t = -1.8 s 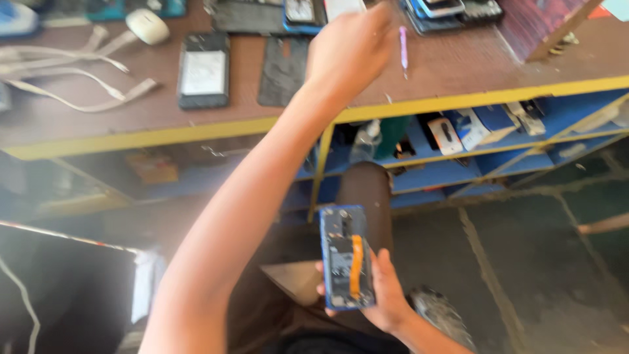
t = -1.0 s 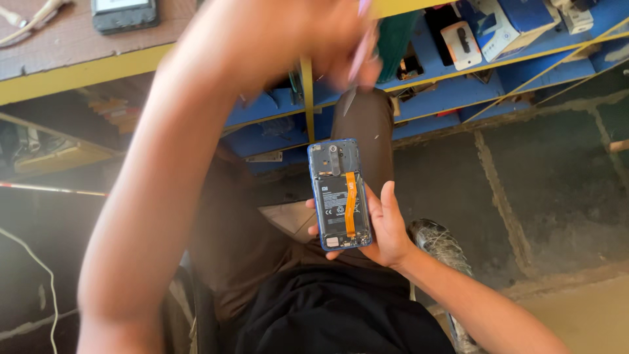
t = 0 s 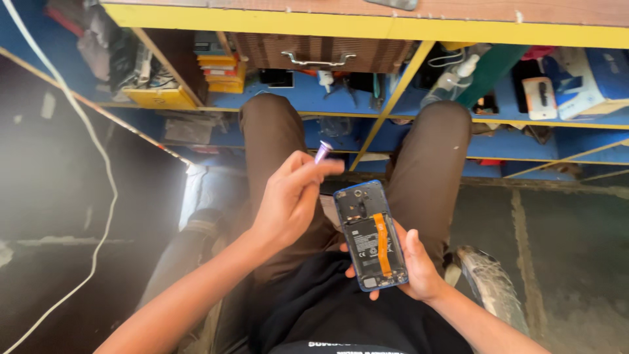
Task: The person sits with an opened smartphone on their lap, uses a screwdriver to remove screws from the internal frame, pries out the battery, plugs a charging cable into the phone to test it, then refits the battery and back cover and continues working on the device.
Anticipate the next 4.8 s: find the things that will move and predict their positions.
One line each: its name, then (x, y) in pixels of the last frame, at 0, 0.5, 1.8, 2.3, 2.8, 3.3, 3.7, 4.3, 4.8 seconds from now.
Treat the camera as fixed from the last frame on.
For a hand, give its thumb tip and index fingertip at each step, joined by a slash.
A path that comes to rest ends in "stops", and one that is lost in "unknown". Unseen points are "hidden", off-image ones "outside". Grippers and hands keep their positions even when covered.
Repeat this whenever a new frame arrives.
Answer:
opened blue smartphone: (371, 236) (373, 237) (390, 219) (389, 221) (389, 220) (399, 218) (400, 228) (407, 243) (406, 221)
small purple screwdriver: (318, 159) (335, 189) (365, 170) (364, 172) (334, 132) (338, 131) (336, 129) (337, 126) (337, 123)
black motherboard cover plate: (361, 201) (365, 200) (388, 182) (390, 178) (366, 146) (367, 150) (365, 146) stops
black phone battery: (372, 247) (372, 248) (390, 231) (389, 231) (389, 232) (398, 229) (401, 240) (405, 257) (402, 233)
left hand: (319, 179)/(338, 164) (362, 224)/(351, 182) (382, 204)/(373, 171) (380, 192)/(368, 172) (350, 138)/(339, 148) (351, 139)/(342, 153) (347, 136)/(341, 151) (345, 133)/(334, 156) (342, 129)/(342, 152)
right hand: (419, 230)/(362, 214) (420, 230)/(363, 217) (447, 218)/(378, 201) (445, 219)/(378, 201) (449, 217)/(379, 199) (463, 217)/(389, 197) (474, 234)/(389, 208) (504, 260)/(398, 219) (491, 231)/(397, 199)

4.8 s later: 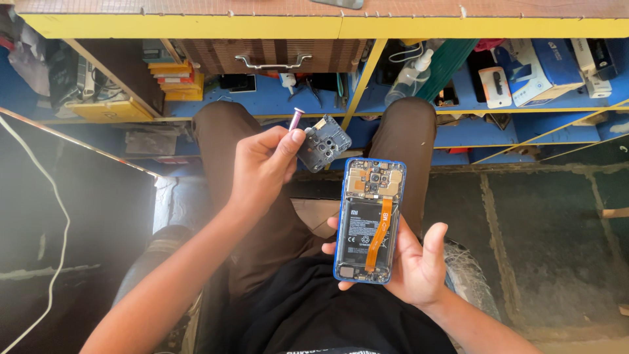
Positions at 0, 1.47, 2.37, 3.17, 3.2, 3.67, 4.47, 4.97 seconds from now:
opened blue smartphone: (370, 221) (382, 219) (365, 230) (366, 231) (367, 231) (365, 231) stops
small purple screwdriver: (293, 126) hidden (301, 203) (318, 209) (319, 209) (297, 201) (309, 224) (309, 225)
black motherboard cover plate: (322, 144) hidden hidden outside stops
black phone battery: (367, 233) (379, 231) (362, 243) stops
left hand: (298, 132)/(301, 155) (458, 1)/(461, 4) (309, 220)/(305, 169) (316, 230)/(322, 183) (316, 230)/(322, 183) (302, 207)/(287, 167) (310, 224)/(287, 229) (313, 222)/(291, 231)
right hand: (450, 224)/(361, 200) (460, 223)/(374, 197) (436, 231)/(357, 207) stops

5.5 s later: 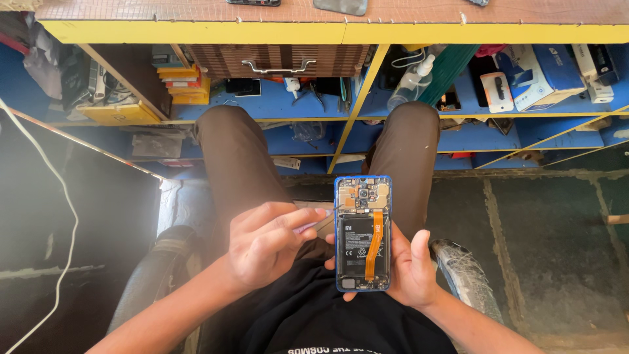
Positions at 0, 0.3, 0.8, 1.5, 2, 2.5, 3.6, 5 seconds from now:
opened blue smartphone: (363, 233) (358, 239) (361, 238) (362, 236) (359, 238) (366, 232) (361, 226) (365, 212)
small purple screwdriver: (310, 227) (308, 232) (300, 226) (308, 237) (308, 236) (306, 204) (309, 205) (350, 205)
black phone battery: (362, 247) (358, 252) (360, 252) (361, 249) (359, 252) (362, 243) (357, 237) (363, 234)
left hand: (313, 222)/(294, 230) (313, 224)/(287, 236) (308, 220)/(286, 227) (312, 232)/(295, 237) (306, 231)/(295, 230) (325, 227)/(329, 206) (334, 224)/(334, 208) (363, 228)/(372, 209)
right hand: (435, 232)/(356, 210) (433, 235)/(352, 215) (433, 236)/(354, 216) (434, 232)/(354, 215) (435, 233)/(352, 215) (434, 233)/(356, 210) (357, 261)/(354, 212) (350, 256)/(359, 208)

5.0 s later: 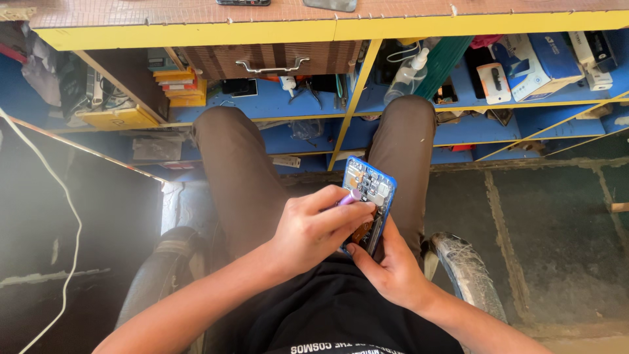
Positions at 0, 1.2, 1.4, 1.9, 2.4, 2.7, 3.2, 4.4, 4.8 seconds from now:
opened blue smartphone: (364, 206) (363, 205) (366, 202) (366, 197) (371, 185) (376, 185) (361, 198) (373, 197) (379, 195)
small purple screwdriver: (347, 200) (338, 183) (341, 176) (342, 173) (364, 208) (365, 235) (331, 186) (321, 176) (325, 182)
black phone battery: (362, 228) (362, 223) (362, 220) (364, 216) (368, 183) (373, 194) (360, 210) (367, 210) (369, 210)
left hand: (361, 221)/(369, 202) (368, 212)/(364, 198) (368, 209)/(360, 200) (364, 204)/(357, 198) (368, 236)/(367, 223) (366, 260)/(369, 250) (353, 205)/(349, 193) (350, 204)/(345, 182) (356, 212)/(350, 182)
right hand: (350, 250)/(357, 203) (351, 248)/(358, 201) (352, 246)/(358, 199) (354, 241)/(358, 196) (389, 194)/(368, 173) (373, 215)/(369, 172) (355, 239)/(356, 188) (356, 244)/(363, 187) (357, 240)/(368, 190)

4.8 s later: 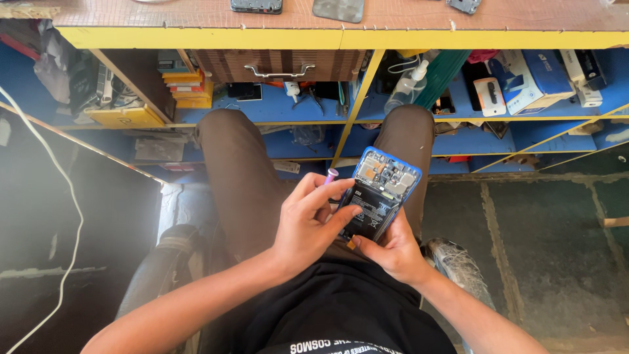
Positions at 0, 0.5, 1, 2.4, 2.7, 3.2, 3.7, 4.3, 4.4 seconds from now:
opened blue smartphone: (378, 198) (379, 200) (374, 201) (370, 197) (376, 191) (391, 184) (394, 186) (403, 181) (404, 183)
small purple screwdriver: (328, 182) (324, 191) (324, 188) (325, 193) (328, 192) (322, 209) (332, 220) (295, 65) outside
black phone battery: (369, 210) (368, 214) (365, 214) (366, 211) (367, 212) (357, 208) (355, 209) (351, 58) outside
left hand: (356, 211)/(351, 182) (357, 207)/(353, 185) (351, 203)/(350, 190) (355, 208)/(346, 186) (350, 215)/(353, 208) (336, 216)/(339, 210) (335, 218)/(342, 211) (336, 72)/(324, 49) (330, 10)/outside
right hand: (356, 240)/(368, 193) (354, 241)/(366, 197) (357, 244)/(367, 194) (357, 236)/(364, 186) (364, 232)/(369, 175) (386, 203)/(382, 173) (371, 216)/(383, 173) (387, 205)/(394, 164) (387, 207)/(396, 164)

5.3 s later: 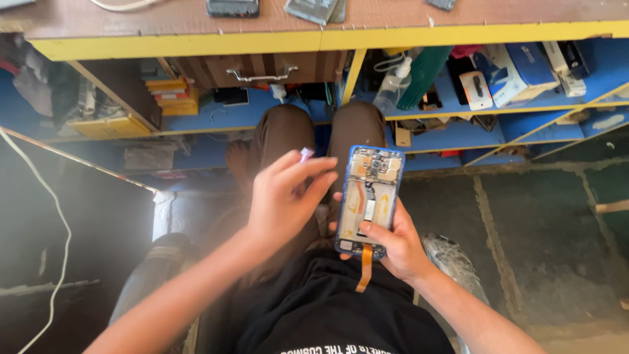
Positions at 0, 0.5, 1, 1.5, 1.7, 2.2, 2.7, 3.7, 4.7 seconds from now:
opened blue smartphone: (370, 202) (356, 214) (354, 213) (368, 197) (382, 183) (397, 178) (393, 195) (385, 198) (375, 187)
small purple screwdriver: (303, 160) (322, 192) (328, 186) (335, 194) (332, 194) (344, 213) (350, 209) (349, 210) (320, 179)
left hand: (331, 177)/(331, 161) (341, 209)/(343, 199) (344, 211)/(342, 201) (342, 218)/(347, 214) (334, 221)/(357, 211) (336, 244)/(368, 212) (356, 259)/(364, 225) (373, 267)/(362, 226) (333, 205)/(339, 196)
right hand: (365, 223)/(359, 182) (348, 244)/(349, 205) (347, 243)/(347, 205) (402, 201)/(362, 183) (415, 184)/(367, 167) (431, 189)/(375, 164) (406, 233)/(372, 179) (397, 225)/(375, 180) (396, 189)/(362, 178)

